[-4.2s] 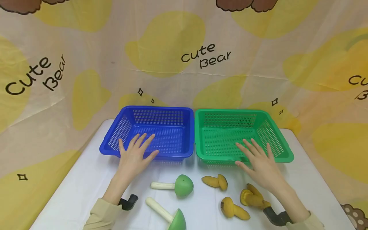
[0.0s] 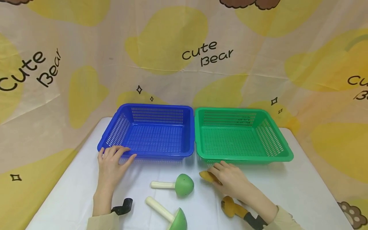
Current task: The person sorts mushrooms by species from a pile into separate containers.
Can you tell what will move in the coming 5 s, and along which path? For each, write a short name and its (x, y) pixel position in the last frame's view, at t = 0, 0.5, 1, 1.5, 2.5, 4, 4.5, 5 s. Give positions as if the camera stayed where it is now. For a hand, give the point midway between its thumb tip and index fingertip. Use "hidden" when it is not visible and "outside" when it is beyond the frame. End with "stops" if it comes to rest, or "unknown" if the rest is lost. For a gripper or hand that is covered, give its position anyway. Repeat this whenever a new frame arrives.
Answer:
small yellow-brown mushroom: (212, 178) (208, 173) (204, 167) (197, 158) (181, 142) (173, 148) stops
right hand: (209, 178) (206, 173) (202, 168) (196, 158) (179, 144) (167, 148) (167, 147) (168, 143)

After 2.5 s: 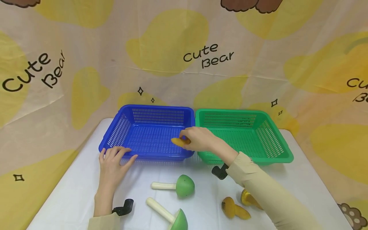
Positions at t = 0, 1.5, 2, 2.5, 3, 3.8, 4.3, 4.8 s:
small yellow-brown mushroom: (182, 142) (173, 149) stops
right hand: (180, 145) (168, 149) (168, 147) (169, 144) (173, 144) (185, 152) (197, 160) (208, 169)

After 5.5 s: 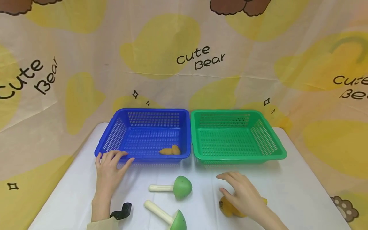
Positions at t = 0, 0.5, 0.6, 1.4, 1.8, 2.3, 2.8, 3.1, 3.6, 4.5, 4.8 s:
yellow-brown mushroom with dark-spotted cap: (231, 208) (231, 208) (231, 208) (232, 208) (231, 207) (229, 205) (225, 195) (222, 188) (215, 177) (199, 159) (193, 152)
right hand: (217, 184) (222, 196) (222, 198) (221, 207) (221, 208) (219, 205) (216, 196) (213, 188) (207, 178) (190, 159) (184, 153)

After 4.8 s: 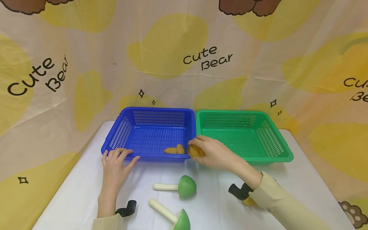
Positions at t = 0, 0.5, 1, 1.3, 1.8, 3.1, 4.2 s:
yellow-brown mushroom with dark-spotted cap: (198, 152) (191, 144) (183, 138) (179, 136) (176, 134) (177, 141) (177, 141)
right hand: (189, 152) (183, 145) (175, 140) (171, 136) (168, 135) (170, 139) (181, 134)

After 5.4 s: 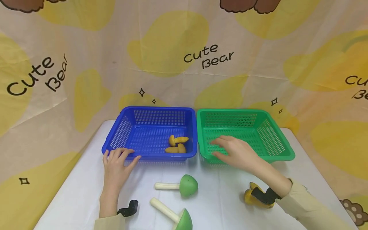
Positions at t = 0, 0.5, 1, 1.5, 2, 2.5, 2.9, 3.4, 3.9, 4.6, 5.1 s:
yellow-brown mushroom with bright yellow gills: (254, 199) (254, 199) (254, 199) (254, 199) (253, 199) (252, 199) (250, 196) (248, 187) (241, 177) (229, 165) (216, 154)
right hand: (210, 150) (227, 166) (235, 181) (243, 191) (247, 197) (247, 197) (245, 193) (244, 185) (236, 176) (224, 163) (211, 153)

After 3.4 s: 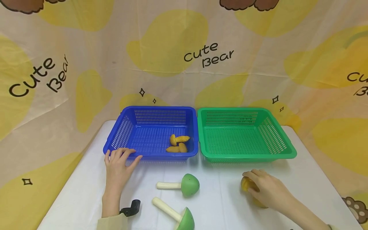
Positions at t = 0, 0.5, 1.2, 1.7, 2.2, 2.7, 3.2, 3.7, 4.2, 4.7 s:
yellow-brown mushroom with bright yellow gills: (250, 185) (242, 175) (230, 163) (217, 153) (201, 143) (186, 137) (173, 135) (167, 136) (164, 146) (164, 150)
right hand: (245, 183) (238, 175) (226, 162) (212, 152) (196, 142) (181, 136) (167, 133) (161, 135) (159, 143) (159, 143)

